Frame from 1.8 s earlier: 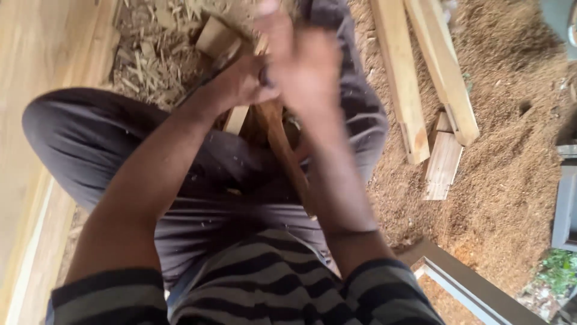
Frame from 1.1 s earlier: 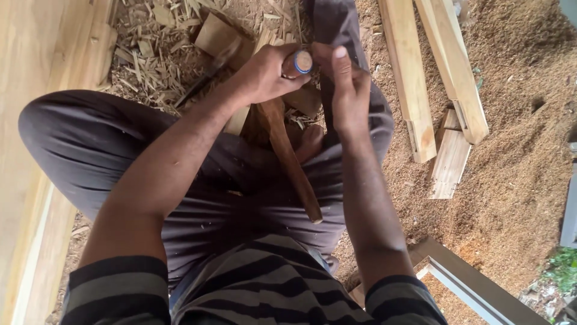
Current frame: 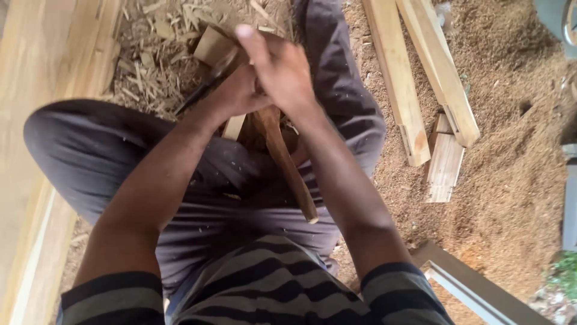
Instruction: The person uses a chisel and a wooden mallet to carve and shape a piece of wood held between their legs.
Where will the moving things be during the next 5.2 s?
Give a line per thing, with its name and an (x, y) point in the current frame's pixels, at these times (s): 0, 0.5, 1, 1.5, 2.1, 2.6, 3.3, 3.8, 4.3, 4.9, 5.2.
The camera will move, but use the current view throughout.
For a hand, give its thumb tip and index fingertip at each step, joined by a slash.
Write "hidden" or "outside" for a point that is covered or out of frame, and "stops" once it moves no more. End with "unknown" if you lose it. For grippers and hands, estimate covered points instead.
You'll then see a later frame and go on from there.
chisel with blue-ringed wooden handle: (269, 86) (260, 90) hidden hidden hidden (237, 67) (234, 68) (232, 69) hidden hidden hidden
left hand: (280, 97)/(275, 85) (274, 98)/(265, 93) (269, 107)/(265, 97) (267, 95)/(266, 86) (285, 105)/(281, 98) (268, 80)/(254, 75) (285, 98)/(283, 88) (264, 81)/(251, 71) (275, 90)/(273, 84) (282, 95)/(280, 82) (281, 91)/(281, 82)
right hand: (251, 37)/(258, 66) (309, 58)/(281, 50) (203, 75)/(238, 90) (208, 61)/(231, 72) (245, 71)/(255, 82) (346, 97)/(322, 85) (234, 72)/(250, 91) (284, 38)/(266, 65) (219, 50)/(239, 68) (233, 53)/(241, 67) (237, 48)/(244, 63)

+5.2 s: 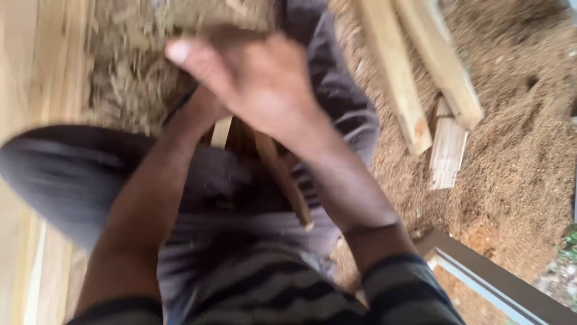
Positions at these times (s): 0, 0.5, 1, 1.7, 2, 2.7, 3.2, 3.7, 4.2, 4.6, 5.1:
chisel with blue-ringed wooden handle: hidden hidden hidden (208, 49) (229, 64) hidden hidden hidden hidden hidden hidden
left hand: (263, 85)/(262, 75) (256, 92)/(255, 73) (256, 89)/(250, 83) (237, 48)/(226, 50) (254, 68)/(242, 67) (261, 74)/(258, 64) (260, 84)/(259, 72) (265, 88)/(256, 60) (252, 75)/(248, 69) (252, 83)/(253, 60) (264, 92)/(260, 73)
right hand: (191, 49)/(212, 61) (182, 60)/(209, 70) (193, 69)/(217, 87) (323, 46)/(282, 46) (319, 48)/(285, 46) (193, 49)/(203, 59) (190, 41)/(217, 43) (207, 30)/(229, 42) (232, 62)/(223, 51) (182, 58)/(220, 58) (191, 57)/(226, 70)

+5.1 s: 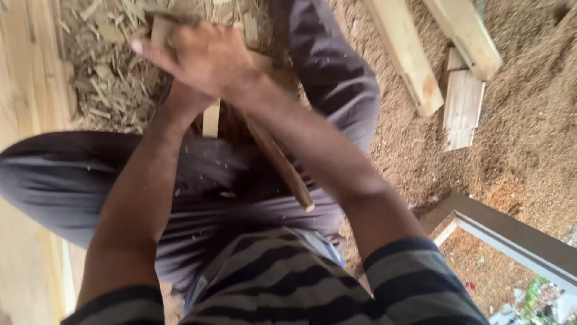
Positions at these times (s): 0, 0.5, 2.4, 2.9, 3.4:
left hand: (237, 71)/(229, 50) (242, 63)/(237, 47) (238, 46)/(232, 42) (232, 50)/(227, 44) (227, 39)/(226, 33)
right hand: (142, 44)/(189, 53) (150, 20)/(173, 22) unknown

